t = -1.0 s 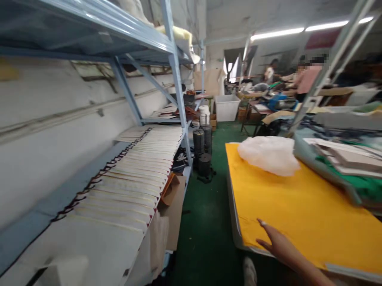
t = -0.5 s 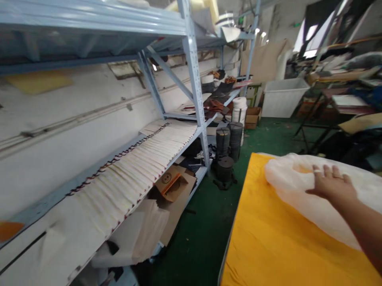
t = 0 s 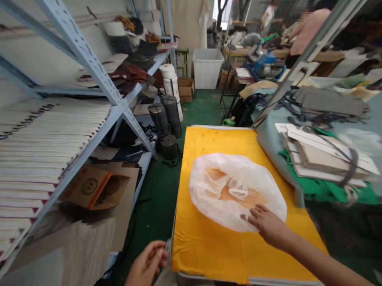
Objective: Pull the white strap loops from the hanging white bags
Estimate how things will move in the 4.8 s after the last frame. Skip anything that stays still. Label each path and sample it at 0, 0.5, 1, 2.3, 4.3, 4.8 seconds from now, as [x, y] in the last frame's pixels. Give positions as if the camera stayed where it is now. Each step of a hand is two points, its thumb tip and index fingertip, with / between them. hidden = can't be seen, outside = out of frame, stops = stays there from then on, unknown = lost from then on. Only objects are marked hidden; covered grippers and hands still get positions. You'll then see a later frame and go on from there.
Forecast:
translucent white plastic bag: [238, 191] [243, 197] [243, 200] [238, 203] hidden hidden
tangled bunch of white strips: [238, 189] [238, 189] [241, 191] [297, 216] hidden hidden
left hand: [167, 249]/[167, 250] [250, 235]/[241, 212] [244, 225]/[238, 214] [235, 185]/[236, 182] unknown
right hand: [259, 226]/[242, 216] [250, 179]/[248, 170] [245, 197]/[242, 181] [271, 196]/[268, 194] unknown

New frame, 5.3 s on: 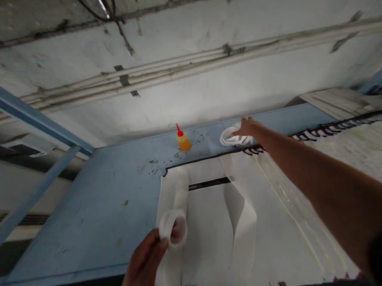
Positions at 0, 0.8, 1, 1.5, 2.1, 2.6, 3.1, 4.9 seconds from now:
loose coil of white strips: [173, 228] [259, 209] [254, 199] [233, 166] [216, 155] [208, 150] stops
flat white strip: hidden hidden hidden [264, 203] [285, 234] [269, 241] [315, 277] [278, 211]
left hand: [173, 232]/[176, 229] [252, 191]/[246, 178] [248, 185]/[253, 176] [221, 162]/[230, 158] [233, 158]/[233, 150] [251, 226]/[235, 220] [297, 253]/[301, 249] [253, 156]/[249, 157]
right hand: [231, 135]/[241, 124] [280, 200]/[276, 197] [302, 212]/[293, 219] [299, 223]/[298, 243] [299, 244]/[294, 272] outside outside unknown

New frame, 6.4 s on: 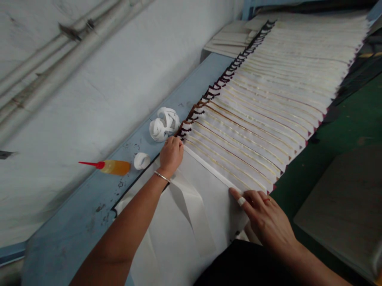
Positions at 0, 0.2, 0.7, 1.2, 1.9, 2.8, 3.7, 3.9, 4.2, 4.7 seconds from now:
loose coil of white strips: [141, 161] [141, 161] [141, 161] [142, 161] [166, 193] [153, 183] stops
flat white strip: hidden hidden hidden hidden hidden [213, 205] [223, 175] [224, 174] [221, 170] [219, 167]
left hand: [181, 145]/[182, 146] [190, 159]/[196, 154] [196, 172]/[204, 163] [140, 155]/[140, 156] [158, 192]/[162, 194] [210, 215]/[212, 209] [183, 140]/[181, 143] stops
right hand: [254, 207]/[234, 191] [245, 204]/[231, 191] [234, 204]/[220, 191] [230, 206]/[223, 197] [168, 187]/[172, 188] [213, 208]/[223, 218] unknown

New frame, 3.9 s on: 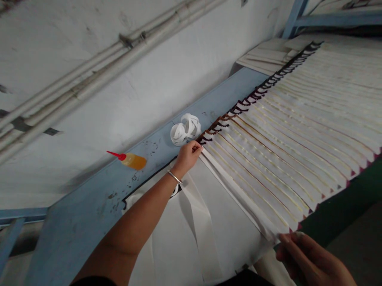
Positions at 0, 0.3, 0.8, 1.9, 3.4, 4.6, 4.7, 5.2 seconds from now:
flat white strip: [240, 195] [239, 189] [239, 186] [232, 182] [242, 190] stops
flat white strip: hidden hidden hidden hidden [189, 220] [248, 191] [249, 189] [250, 185]
left hand: [203, 148]/[201, 149] [203, 148]/[200, 150] [204, 149]/[201, 150] [219, 181]/[229, 177] [185, 214]/[180, 215] [207, 146]/[205, 148] stops
right hand: [280, 237]/[278, 250] [281, 231]/[283, 250] [278, 225]/[284, 244] [225, 204]/[226, 189] [206, 221]/[212, 231] [290, 235]/[287, 247] [288, 232]/[289, 246] [291, 223]/[294, 240]

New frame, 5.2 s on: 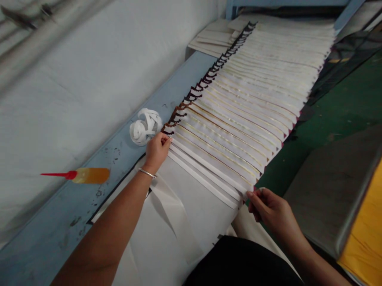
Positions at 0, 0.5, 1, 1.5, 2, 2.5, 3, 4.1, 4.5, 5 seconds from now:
loose coil of white strips: [132, 190] [132, 190] [132, 190] [132, 190] [139, 191] [164, 233] [184, 225] [187, 181] [140, 165] [146, 179]
flat white strip: [209, 168] [208, 166] [205, 165] [199, 160] [207, 166] stops
flat white strip: hidden hidden hidden hidden hidden hidden hidden hidden [194, 211] [201, 206]
left hand: [171, 139]/[168, 142] [173, 140]/[170, 142] [180, 149]/[184, 147] [186, 163]/[194, 155] [143, 193]/[139, 196] [155, 229]/[161, 232] [176, 222]/[186, 207] [177, 188]/[175, 195] [132, 167]/[129, 174] [188, 193]/[184, 197]
right hand: [246, 191]/[251, 203] [243, 189]/[251, 202] [241, 188]/[230, 181] [213, 181]/[202, 168] [205, 181]/[201, 171] [166, 239]/[168, 246] [187, 230]/[202, 224] [180, 202]/[191, 207] [209, 220]/[210, 226] [230, 215]/[232, 221]

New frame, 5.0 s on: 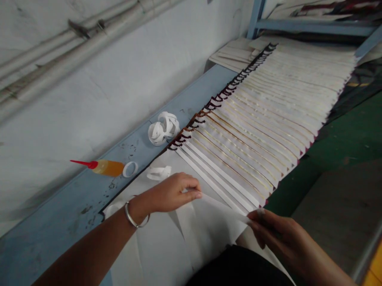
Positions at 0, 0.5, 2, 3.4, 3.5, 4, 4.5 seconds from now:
flat white strip: [224, 208] [230, 177] [226, 167] [229, 170] stops
left hand: [205, 196]/[200, 200] [191, 145]/[188, 148] [193, 139]/[189, 140] [162, 156]/[162, 156] [158, 168]/[156, 165] [151, 179]/[155, 177] [197, 209]/[203, 198]
right hand: [247, 224]/[247, 230] [265, 208]/[267, 222] [264, 194]/[268, 207] [223, 178]/[222, 173] [207, 177]/[206, 175] [167, 190]/[172, 190] [205, 218]/[212, 223]

